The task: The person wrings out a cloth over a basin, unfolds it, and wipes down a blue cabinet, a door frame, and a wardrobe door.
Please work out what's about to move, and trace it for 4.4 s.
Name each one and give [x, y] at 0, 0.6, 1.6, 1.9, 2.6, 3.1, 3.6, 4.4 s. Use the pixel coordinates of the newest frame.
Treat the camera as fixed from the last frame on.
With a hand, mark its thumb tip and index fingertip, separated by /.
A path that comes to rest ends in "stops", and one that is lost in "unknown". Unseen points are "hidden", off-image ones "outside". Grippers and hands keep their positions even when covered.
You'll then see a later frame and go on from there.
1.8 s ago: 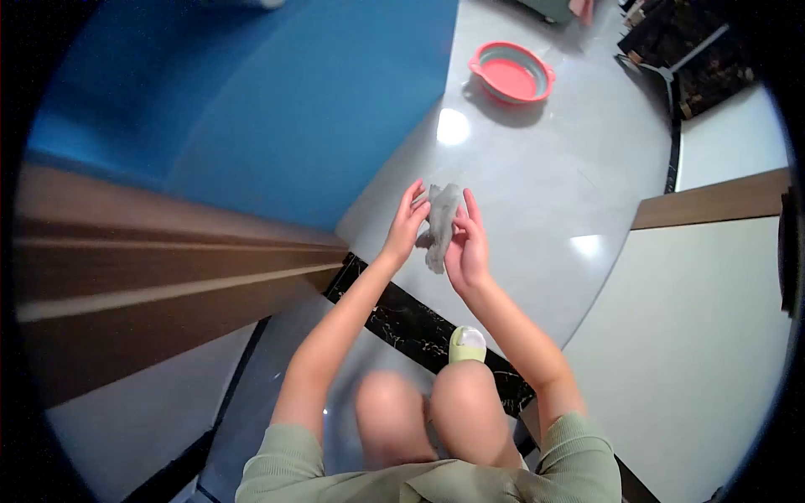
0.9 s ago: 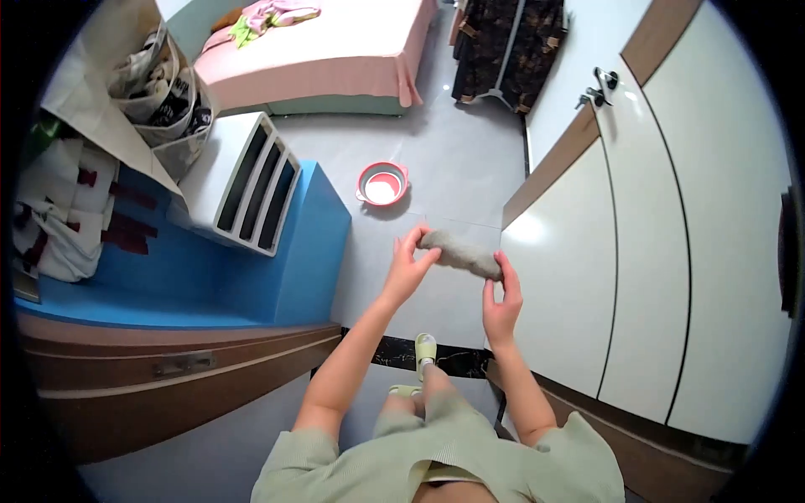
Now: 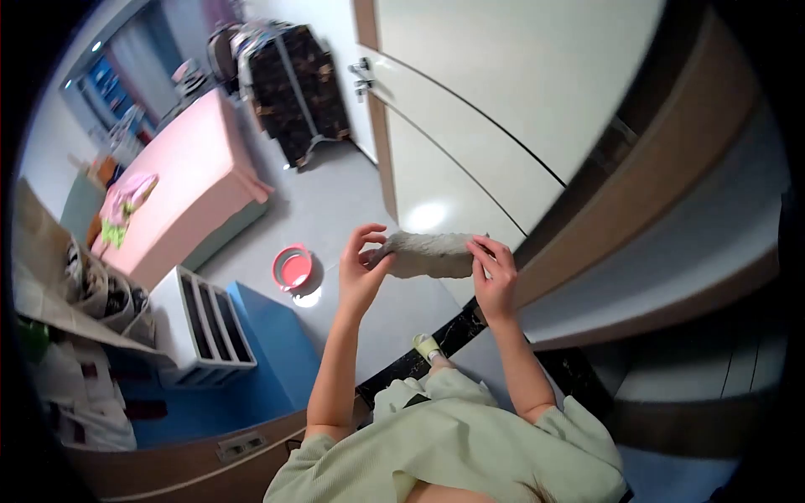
gray and pink cleaning cloth: [428, 255] [639, 250] [724, 121] hidden hidden hidden hidden hidden
left hand: [393, 257]/[385, 233] [598, 228]/[612, 229] [726, 147]/[724, 97] unknown
right hand: [480, 256]/[472, 243] [669, 262]/[673, 251] [734, 150]/[746, 130] unknown

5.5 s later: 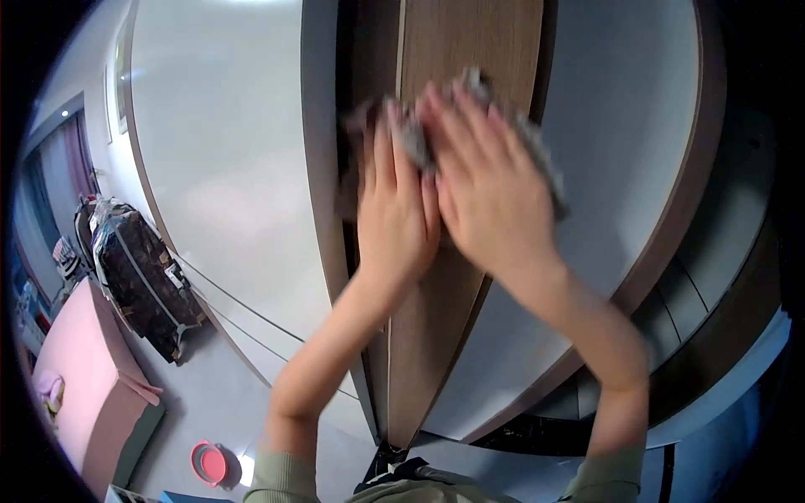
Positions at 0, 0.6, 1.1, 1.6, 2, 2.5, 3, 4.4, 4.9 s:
gray and pink cleaning cloth: [434, 141] [429, 269] [497, 145] [467, 225] [457, 278] [459, 261] [427, 344] [419, 375] [420, 403]
left hand: [429, 177]/[399, 116] [438, 294]/[421, 254] [516, 188]/[521, 120] [488, 262]/[477, 206] [470, 306]/[446, 261] [475, 294]/[464, 247] [443, 361]/[425, 332] [409, 373]/[394, 360] [413, 397]/[401, 394]
right hand: [436, 178]/[431, 109] [438, 293]/[438, 250] [525, 172]/[550, 115] [501, 246]/[526, 187] [483, 289]/[507, 236] [488, 283]/[511, 230] [455, 350]/[477, 316] [433, 384]/[447, 373] [428, 409]/[441, 406]

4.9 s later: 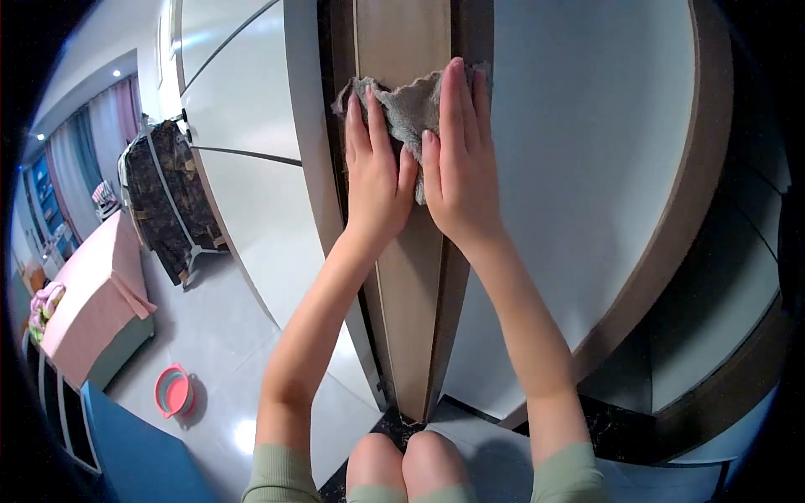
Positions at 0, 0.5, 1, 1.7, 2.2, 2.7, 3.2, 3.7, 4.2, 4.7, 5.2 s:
gray and pink cleaning cloth: [413, 116] outside outside [422, 162] [390, 113] [398, 180] [409, 245] [438, 100] [429, 280] [421, 212] [417, 311]
left hand: [408, 144]/[371, 89] outside [443, 34]/outside [418, 192]/[383, 136] [393, 144]/[356, 95] [397, 210]/[371, 162] [413, 272]/[400, 234] [440, 134]/[426, 72] [430, 301]/[416, 260] [426, 239]/[400, 194] [415, 319]/[395, 285]
right hand: [434, 126]/[458, 65] outside outside [452, 172]/[482, 118] [408, 123]/[425, 63] [412, 198]/[427, 148] [417, 264]/[421, 225] [455, 109]/[480, 60] [445, 282]/[468, 242] [449, 214]/[477, 168] [433, 315]/[453, 284]

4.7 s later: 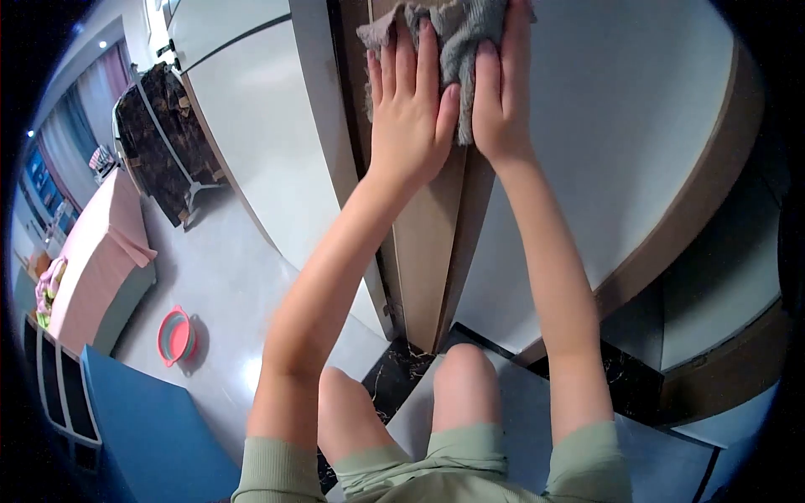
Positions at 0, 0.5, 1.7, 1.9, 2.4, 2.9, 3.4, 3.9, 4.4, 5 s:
gray and pink cleaning cloth: [448, 50] [437, 202] [407, 134] [413, 187] [432, 186] [441, 254] [452, 225] [438, 300] [437, 262] [424, 291]
left hand: [454, 91]/[419, 31] [434, 217]/[408, 171] [416, 160]/[375, 113] [419, 208]/[387, 168] [444, 219]/[419, 172] [451, 273]/[436, 239] [454, 257]/[439, 217] [445, 311]/[423, 286] [450, 281]/[424, 248] [437, 302]/[408, 276]
right hand: [487, 50]/[521, 3] [458, 207]/[486, 164] [412, 157]/[397, 104] [412, 205]/[405, 166] [441, 211]/[466, 164] [452, 266]/[487, 222] [457, 251]/[487, 206] [445, 306]/[467, 273] [448, 274]/[480, 236] [439, 300]/[458, 276]

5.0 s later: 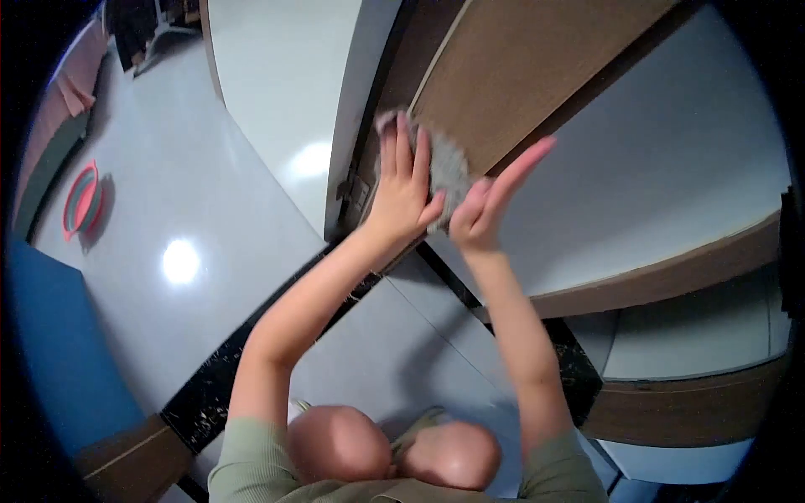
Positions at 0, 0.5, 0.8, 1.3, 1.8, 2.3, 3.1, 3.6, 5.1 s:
gray and pink cleaning cloth: [434, 167] [431, 186] [432, 171] [400, 228] [423, 202] [388, 249] [388, 253] [379, 270] hidden
left hand: [446, 194]/[418, 132] [425, 197]/[405, 146] [437, 196]/[410, 142] [405, 241]/[375, 212] [428, 226]/[393, 188] [398, 255]/[366, 232] [400, 261]/[370, 239] [371, 259]/[386, 263] unknown
right hand: [470, 184]/[530, 152] [417, 225]/[446, 200] [423, 205]/[466, 175] [398, 250]/[404, 222] [413, 246]/[432, 199] [384, 282]/[391, 255] [401, 273]/[402, 255] [391, 267]/[377, 265] unknown

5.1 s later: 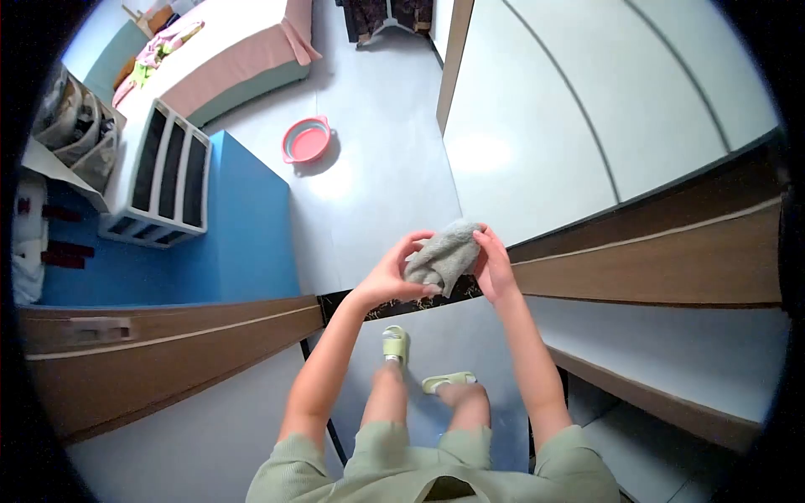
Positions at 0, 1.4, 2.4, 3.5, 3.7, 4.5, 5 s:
gray and pink cleaning cloth: [444, 258] outside hidden hidden hidden hidden hidden
left hand: [430, 288]/[432, 236] outside unknown
right hand: [473, 231]/[467, 224] outside unknown

